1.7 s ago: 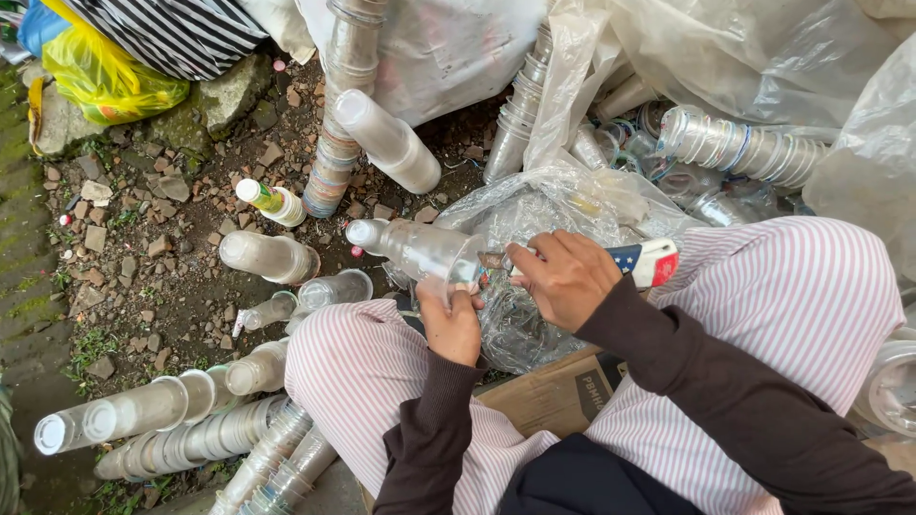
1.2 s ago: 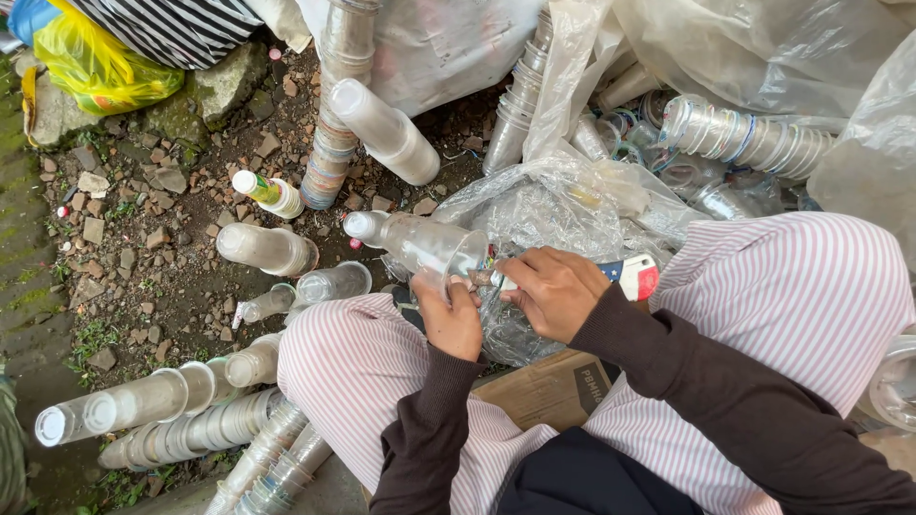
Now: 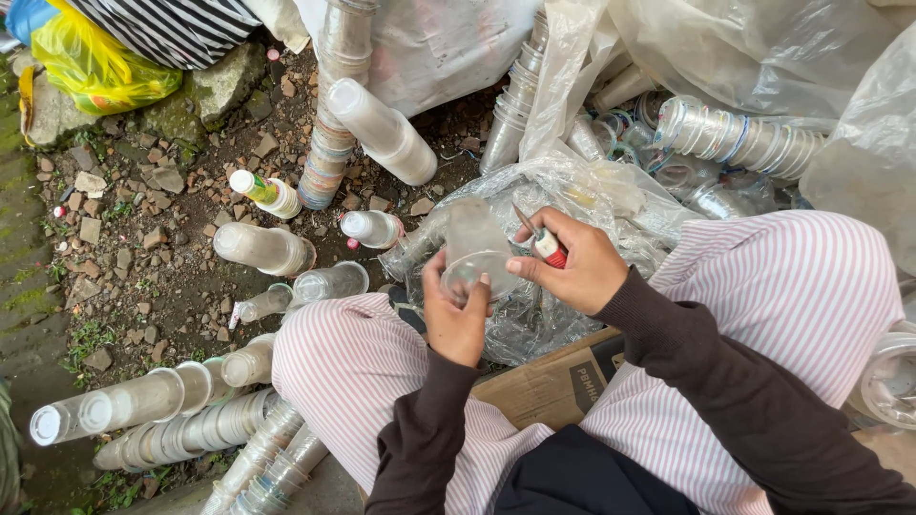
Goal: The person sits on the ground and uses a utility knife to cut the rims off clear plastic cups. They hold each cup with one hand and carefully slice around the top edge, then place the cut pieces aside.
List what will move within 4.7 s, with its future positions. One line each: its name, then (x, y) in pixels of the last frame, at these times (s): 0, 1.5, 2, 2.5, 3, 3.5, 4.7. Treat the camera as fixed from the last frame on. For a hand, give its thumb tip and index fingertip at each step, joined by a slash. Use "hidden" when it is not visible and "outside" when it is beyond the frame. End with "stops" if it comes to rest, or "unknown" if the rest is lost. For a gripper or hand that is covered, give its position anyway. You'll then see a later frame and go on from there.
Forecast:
clear plastic cup: (477, 253) (464, 249) (470, 223) (497, 265) (441, 255) (462, 255) (462, 253)
red, white and blue utility knife: (548, 248) (563, 279) (571, 230) (568, 269) (507, 281) (512, 248) (527, 267)
left hand: (482, 280)/(446, 253) (449, 286)/(429, 296) (476, 277)/(445, 267) (477, 267)/(481, 274) (448, 255)/(449, 260) (475, 260)/(475, 270) (485, 262)/(476, 290)
right hand: (512, 265)/(520, 242) (522, 264)/(519, 277) (515, 230)/(526, 218) (542, 236)/(560, 191) (477, 288)/(480, 266) (485, 250)/(489, 232) (492, 269)/(493, 251)

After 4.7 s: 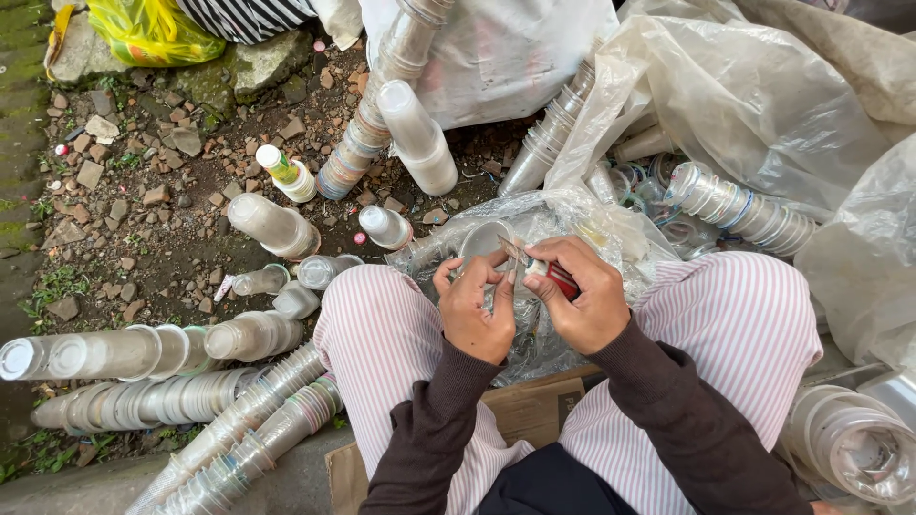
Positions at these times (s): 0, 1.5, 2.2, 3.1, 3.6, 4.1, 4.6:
clear plastic cup: (495, 255) (505, 247) (503, 254) (509, 254) (517, 265) stops
red, white and blue utility knife: (557, 279) (579, 276) (575, 292) (580, 294) (572, 258) (580, 284) (573, 297)
left hand: (515, 268)/(501, 292) (511, 266)/(522, 269) (515, 277)/(520, 296) (518, 272)/(522, 272) (530, 288)/(526, 305) (528, 296)/(510, 317) (523, 296)/(510, 315)
right hand: (523, 274)/(526, 258) (557, 268)/(542, 240) (521, 286)/(537, 270) (532, 288)/(543, 274) (550, 254)/(548, 238) (541, 286)/(552, 267) (541, 287)/(519, 263)

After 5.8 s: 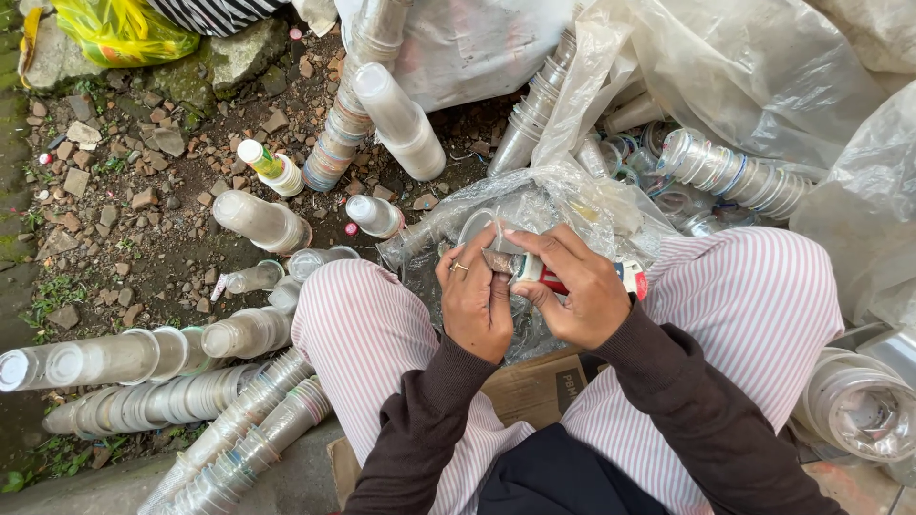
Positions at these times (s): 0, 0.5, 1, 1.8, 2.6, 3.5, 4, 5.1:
clear plastic cup: (494, 243) (473, 238) (485, 240) (467, 246) (514, 274) (480, 255) (485, 257) (528, 284)
red, white and blue utility knife: (564, 275) (570, 277) (566, 277) (559, 273) (563, 226) (583, 277) (570, 284) (583, 273)
left hand: (501, 267)/(509, 258) (491, 257)/(493, 270) (497, 267)/(503, 264) (495, 262)/(492, 281) (538, 287)/(535, 307) (513, 263)/(504, 294) (508, 269)/(501, 303) (519, 297)/(526, 289)
right hand: (513, 285)/(510, 234) (516, 285)/(515, 236) (514, 280)/(524, 254) (512, 280)/(521, 257) (542, 218)/(537, 204) (545, 260)/(519, 227) (528, 287)/(514, 229) (534, 320)/(529, 262)

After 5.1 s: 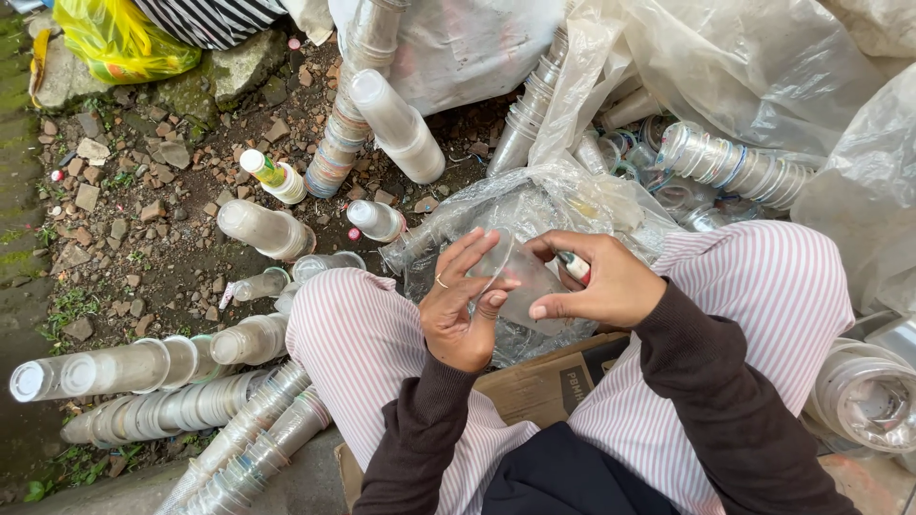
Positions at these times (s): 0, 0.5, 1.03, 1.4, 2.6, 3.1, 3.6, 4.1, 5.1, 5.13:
clear plastic cup: (520, 280) (495, 243) (456, 242) (473, 251) (482, 244) (500, 261) (486, 252) stops
red, white and blue utility knife: (575, 267) (580, 272) (558, 270) (536, 250) (566, 269) (596, 259) (567, 279) (553, 289) (568, 266) (566, 273)
left hand: (509, 293)/(517, 285) (488, 262)/(489, 261) (478, 256)/(478, 275) (505, 264)/(501, 281) (485, 274)/(479, 293) (483, 279)/(477, 300) (503, 283)/(488, 304) (496, 272)/(485, 295) (493, 270)/(507, 271) (491, 271)/(503, 271)
right hand: (528, 316)/(522, 258) (562, 251)/(568, 221) (504, 287)/(488, 234) (511, 252)/(498, 204) (494, 268)/(506, 242) (557, 257)/(554, 221) (519, 294)/(500, 231) (539, 288)/(515, 228) (549, 254)/(518, 219) (541, 263)/(510, 228)

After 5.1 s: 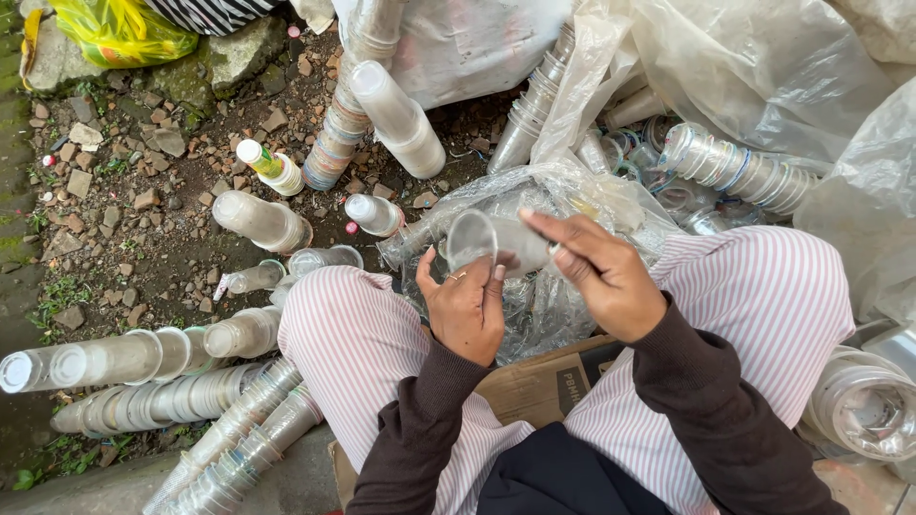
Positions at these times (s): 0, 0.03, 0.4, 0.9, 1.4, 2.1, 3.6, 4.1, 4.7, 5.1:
clear plastic cup: (495, 245) (490, 247) (498, 242) (483, 243) (495, 248) (503, 248) (518, 265) (487, 209) (478, 224) (502, 245)
red, white and blue utility knife: (575, 262) (573, 269) (569, 275) (566, 264) (565, 266) (567, 260) (659, 175) (559, 247) (545, 248) (587, 237)
left hand: (498, 264)/(512, 265) (496, 265)/(508, 265) (501, 272)/(504, 278) (493, 260)/(510, 257) (505, 273)/(521, 274) (505, 265)/(515, 259) (511, 287)/(525, 278) (496, 232)/(495, 249) (494, 258)/(500, 225) (506, 274)/(477, 288)
right hand: (557, 249)/(526, 213) (548, 258)/(517, 222) (514, 287)/(510, 236) (526, 263)/(533, 238) (522, 269)/(527, 242) (536, 251)/(526, 231) (641, 159)/(621, 137) (516, 261)/(506, 211) (494, 259)/(498, 220) (544, 252)/(558, 219)

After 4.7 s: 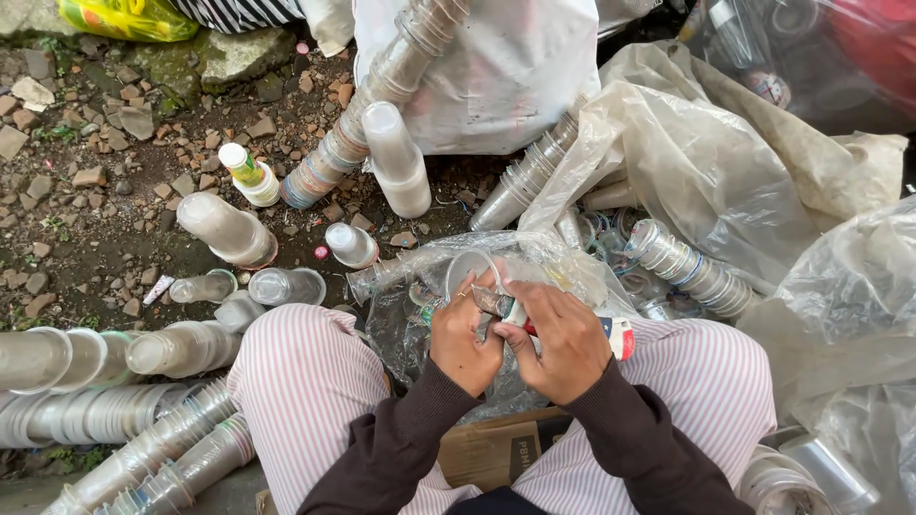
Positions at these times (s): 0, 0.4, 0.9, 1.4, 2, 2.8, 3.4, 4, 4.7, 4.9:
clear plastic cup: (484, 283) (513, 314) (534, 336) (522, 324) (519, 342) (489, 308) (493, 305) (502, 311) (506, 318) (520, 342)
red, white and blue utility knife: (552, 323) (594, 320) (589, 336) (584, 343) (587, 337) (579, 333) (589, 338) (587, 346) (594, 352) (630, 323)
left hand: (492, 319)/(506, 289) (512, 342)/(483, 353) (521, 357)/(531, 348) (522, 362)/(503, 373) (538, 384)/(516, 399) (512, 340)/(521, 349) (505, 354)/(524, 350) (518, 363)/(522, 360) (525, 372)/(530, 380) (540, 391)/(530, 410)
right hand: (500, 324)/(508, 286) (553, 327)/(566, 296) (537, 360)/(556, 319) (553, 369)/(547, 292) (573, 351)/(539, 305) (523, 366)/(541, 308) (532, 366)/(559, 312) (538, 378)/(555, 326) (547, 383)/(562, 331) (580, 338)/(603, 297)

